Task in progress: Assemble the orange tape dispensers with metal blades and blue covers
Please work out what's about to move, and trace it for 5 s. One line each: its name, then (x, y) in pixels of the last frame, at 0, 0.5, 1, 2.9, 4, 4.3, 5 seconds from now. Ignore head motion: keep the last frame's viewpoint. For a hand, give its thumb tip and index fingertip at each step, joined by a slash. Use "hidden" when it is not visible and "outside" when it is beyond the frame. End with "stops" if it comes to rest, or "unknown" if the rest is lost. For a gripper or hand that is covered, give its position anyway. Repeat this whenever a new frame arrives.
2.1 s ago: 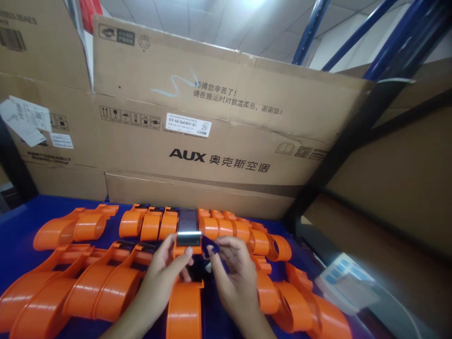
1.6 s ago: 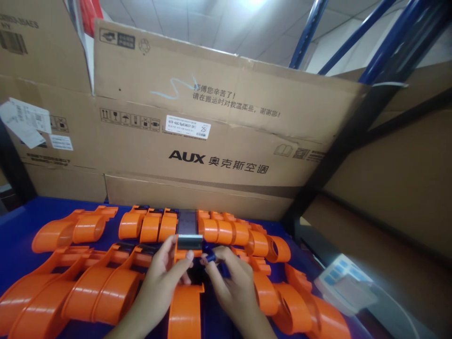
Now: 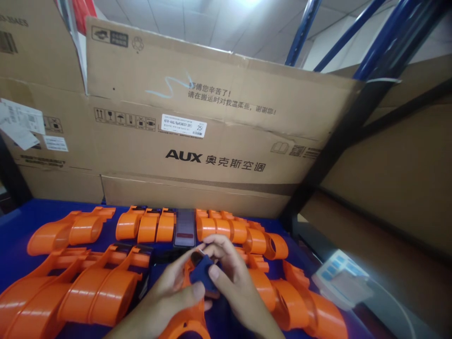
orange tape dispenser: (189, 309) (189, 311) (188, 308) (178, 296) (193, 306) (205, 291) (205, 286)
small blue side cover: (203, 273) (201, 274) (200, 274) (176, 246) (190, 271) (183, 263) (183, 266)
large blue cover: hidden hidden hidden (209, 279) (213, 257) (216, 250) (213, 260)
left hand: (205, 285)/(206, 246) (206, 277)/(210, 246) (206, 279)/(208, 244) (177, 246)/(184, 235) (191, 271)/(198, 249) (185, 262)/(185, 239) (189, 267)/(181, 236)
right hand: (212, 266)/(205, 242) (207, 270)/(204, 245) (207, 272)/(200, 245) (212, 271)/(207, 278) (215, 265)/(207, 236) (218, 256)/(212, 234) (212, 269)/(204, 248)

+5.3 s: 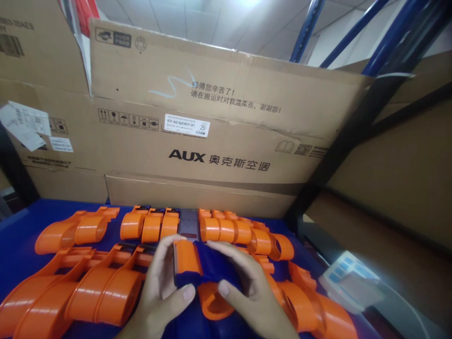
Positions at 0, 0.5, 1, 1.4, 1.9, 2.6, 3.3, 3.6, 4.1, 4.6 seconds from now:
orange tape dispenser: (205, 280) (192, 255) (189, 254) (189, 255) (225, 264) (182, 249) (108, 219) (109, 227) (108, 231) (108, 231)
small blue side cover: (188, 281) hidden hidden hidden (241, 274) hidden hidden hidden hidden hidden
large blue cover: (218, 265) (211, 268) (209, 269) (210, 271) (248, 262) (205, 226) hidden hidden hidden hidden
left hand: (193, 279)/(179, 237) (190, 261)/(179, 230) (190, 261)/(179, 239) (189, 262)/(178, 241) (212, 320)/(194, 237) (176, 267)/(172, 226) (116, 215)/(114, 201) (122, 224)/(118, 208) (82, 232)/(101, 210) (90, 223)/(101, 207)
right hand: (217, 280)/(213, 244) (206, 283)/(212, 244) (205, 281)/(212, 247) (205, 286)/(211, 250) (249, 274)/(231, 235) (244, 244)/(221, 228) (253, 236)/(221, 234) (253, 239)/(221, 243) (256, 236)/(221, 245) (258, 236)/(223, 243)

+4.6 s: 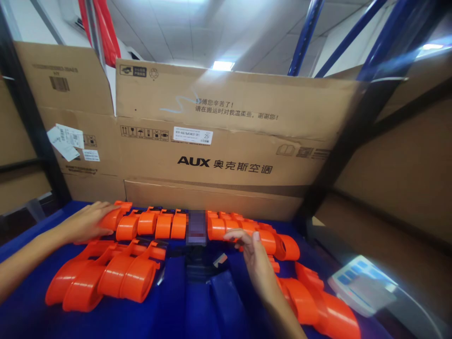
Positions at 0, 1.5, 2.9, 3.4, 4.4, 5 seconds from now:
orange tape dispenser: (113, 217) (200, 261) (191, 258) (192, 260) (193, 264) (189, 265)
metal blade: (220, 260) (220, 260) (219, 241) (221, 237) stops
left hand: (114, 220)/(122, 207) (200, 240)/(199, 231) (193, 238)/(188, 230) (194, 239)/(192, 234) (194, 240)/(192, 234) (192, 239)/(193, 240)
right hand: (256, 230)/(226, 237) (230, 239)/(225, 237) (226, 241)/(221, 234) (225, 235)/(226, 235) stops

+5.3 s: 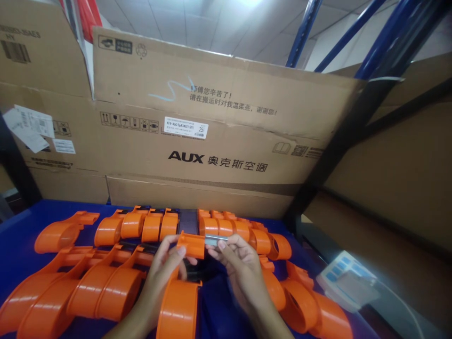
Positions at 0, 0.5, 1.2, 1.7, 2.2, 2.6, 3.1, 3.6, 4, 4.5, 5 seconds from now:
orange tape dispenser: (181, 292) (183, 292) (189, 293) (191, 296) (189, 297) (189, 296) (190, 298) (181, 287) (177, 299) (178, 296) (186, 297)
metal blade: (215, 240) (216, 240) (206, 234) (194, 237) (194, 236) (194, 235) (194, 235) (186, 227) (192, 234) stops
black plastic strip: hidden hidden hidden hidden hidden hidden hidden hidden hidden (194, 276) (213, 240)
left hand: (182, 245)/(183, 242) (185, 243)/(185, 242) (186, 245)/(183, 237) (190, 248)/(188, 241) (189, 247)/(186, 238) (189, 246)/(186, 238) (189, 248)/(185, 237) (181, 240)/(175, 229) (185, 246)/(180, 234) stops
right hand: (220, 241)/(224, 245) (220, 242)/(225, 245) (220, 241)/(217, 231) (211, 249)/(206, 239) (221, 248)/(212, 251) (219, 249)/(212, 252) (222, 245)/(222, 245) (223, 248)/(216, 248) (196, 278)/(193, 273) (198, 279)/(195, 277) (218, 247)/(214, 241)

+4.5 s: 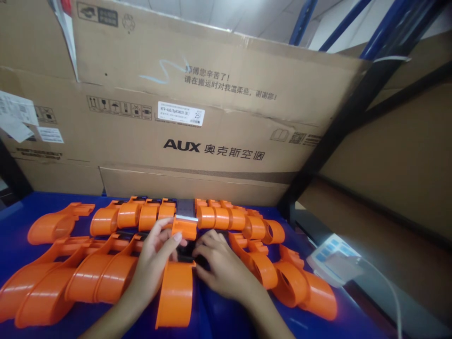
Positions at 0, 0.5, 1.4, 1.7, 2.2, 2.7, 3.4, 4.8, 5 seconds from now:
orange tape dispenser: (177, 279) (184, 279) (192, 286) (188, 285) (186, 285) (185, 285) stops
metal blade: (186, 218) (188, 219) (191, 227) stops
black plastic strip: (192, 260) (210, 226) (192, 234) (191, 234) (189, 233) stops
small blue side cover: hidden hidden hidden hidden hidden hidden (209, 232) (204, 243) (203, 245)
left hand: (180, 231)/(174, 220) (182, 231)/(176, 219) (194, 244)/(189, 227) (194, 244)/(189, 230) (191, 239)/(186, 227) stops
right hand: (196, 263)/(193, 261) (215, 232)/(212, 226) (206, 240)/(199, 231) (218, 230)/(212, 219) (215, 236)/(207, 233) (213, 243)/(201, 246) (212, 228)/(210, 222) (203, 243)/(205, 251) (203, 244)/(206, 255)

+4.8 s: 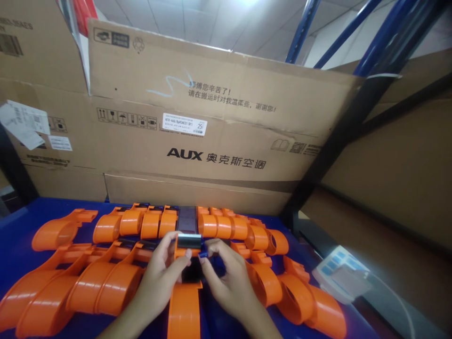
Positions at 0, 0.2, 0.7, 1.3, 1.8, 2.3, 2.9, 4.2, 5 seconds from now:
orange tape dispenser: (185, 294) (185, 295) (187, 296) (191, 311) (179, 303) (194, 313) (199, 306) (201, 266) (188, 253)
small blue side cover: (206, 254) (204, 256) (209, 253) (200, 265) (177, 248) (192, 266) (183, 263) (185, 267) hidden
large blue cover: hidden hidden hidden hidden (219, 291) (220, 275) (212, 261) (213, 252) (206, 265)
left hand: (192, 248)/(189, 238) (192, 249)/(189, 237) (193, 249)/(189, 231) (203, 267)/(204, 239) (180, 245)/(190, 232) (195, 267)/(205, 246) (185, 264)/(193, 243) (192, 265)/(182, 231) (190, 257)/(183, 238)
right hand: (205, 254)/(207, 263) (205, 255)/(208, 266) (216, 251)/(215, 247) (204, 261)/(205, 250) (224, 269)/(216, 266) (228, 253)/(223, 252) (218, 247)/(208, 234) (212, 261)/(210, 234) (200, 278)/(210, 241)

